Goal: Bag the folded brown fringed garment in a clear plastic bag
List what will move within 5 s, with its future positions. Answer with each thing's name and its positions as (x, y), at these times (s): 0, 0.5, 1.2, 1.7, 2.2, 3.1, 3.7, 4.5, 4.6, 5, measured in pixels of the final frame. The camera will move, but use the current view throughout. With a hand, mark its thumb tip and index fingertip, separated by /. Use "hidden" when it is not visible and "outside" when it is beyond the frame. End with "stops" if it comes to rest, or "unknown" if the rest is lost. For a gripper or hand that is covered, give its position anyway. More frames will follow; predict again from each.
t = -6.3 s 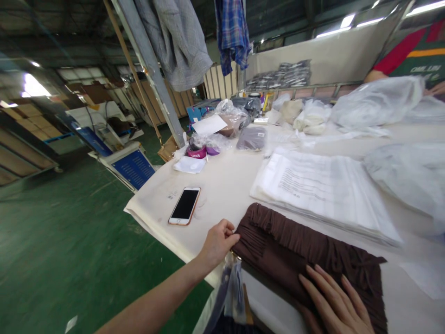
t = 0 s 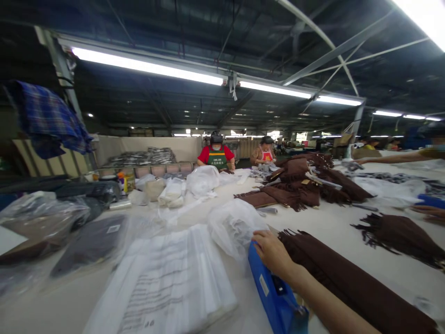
right hand: (256, 242)/(252, 243) (244, 224)/(247, 227) outside unknown

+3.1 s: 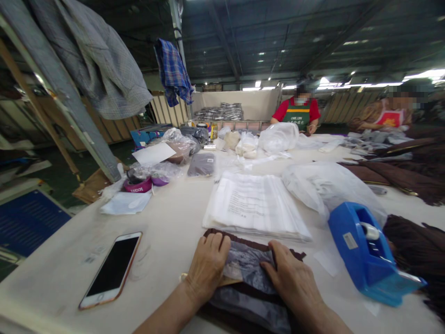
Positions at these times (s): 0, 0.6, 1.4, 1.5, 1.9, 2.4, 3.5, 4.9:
small translucent plastic pouch: (247, 264) (243, 266) (244, 261) (249, 250) stops
left hand: (222, 252)/(227, 244) (237, 272)/(238, 259) (239, 221)/(242, 220) (238, 220)/(241, 220) (234, 216)/(239, 217) (248, 231)/(247, 214) (245, 217)/(245, 217) (213, 211)/(213, 213)
right hand: (269, 262)/(266, 249) (249, 316)/(247, 261) (265, 275)/(254, 255) (266, 256)/(259, 234) (263, 221)/(260, 222) (263, 216)/(264, 218) (263, 216)/(264, 221) (286, 214)/(282, 220)

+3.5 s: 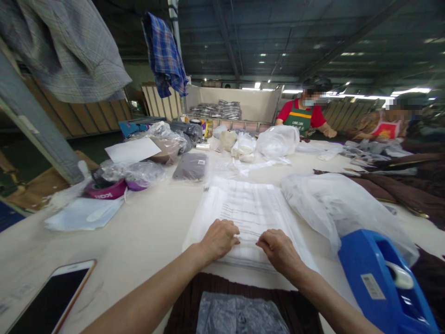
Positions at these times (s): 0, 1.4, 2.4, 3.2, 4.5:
clear plastic bag with printed text: (246, 219) (246, 218) (231, 235) (238, 232) (241, 232)
left hand: (237, 241)/(236, 240) (197, 230)/(196, 234) (190, 271)/(202, 261) (224, 254)/(231, 260) (252, 292)/(244, 269)
right hand: (259, 241)/(260, 248) (289, 243)/(284, 250) (287, 243)/(279, 244) (262, 274)/(248, 257) (263, 269)/(263, 273)

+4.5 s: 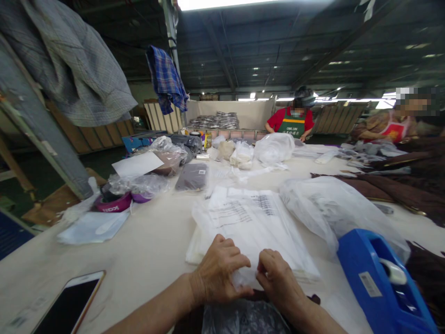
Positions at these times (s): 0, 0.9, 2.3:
clear plastic bag with printed text: (240, 237) (250, 228) (247, 237)
left hand: (253, 294)/(244, 272) (236, 260)/(236, 259) (196, 268)/(192, 268)
right hand: (263, 272)/(262, 275) (253, 258)/(252, 270) (304, 279)/(305, 290)

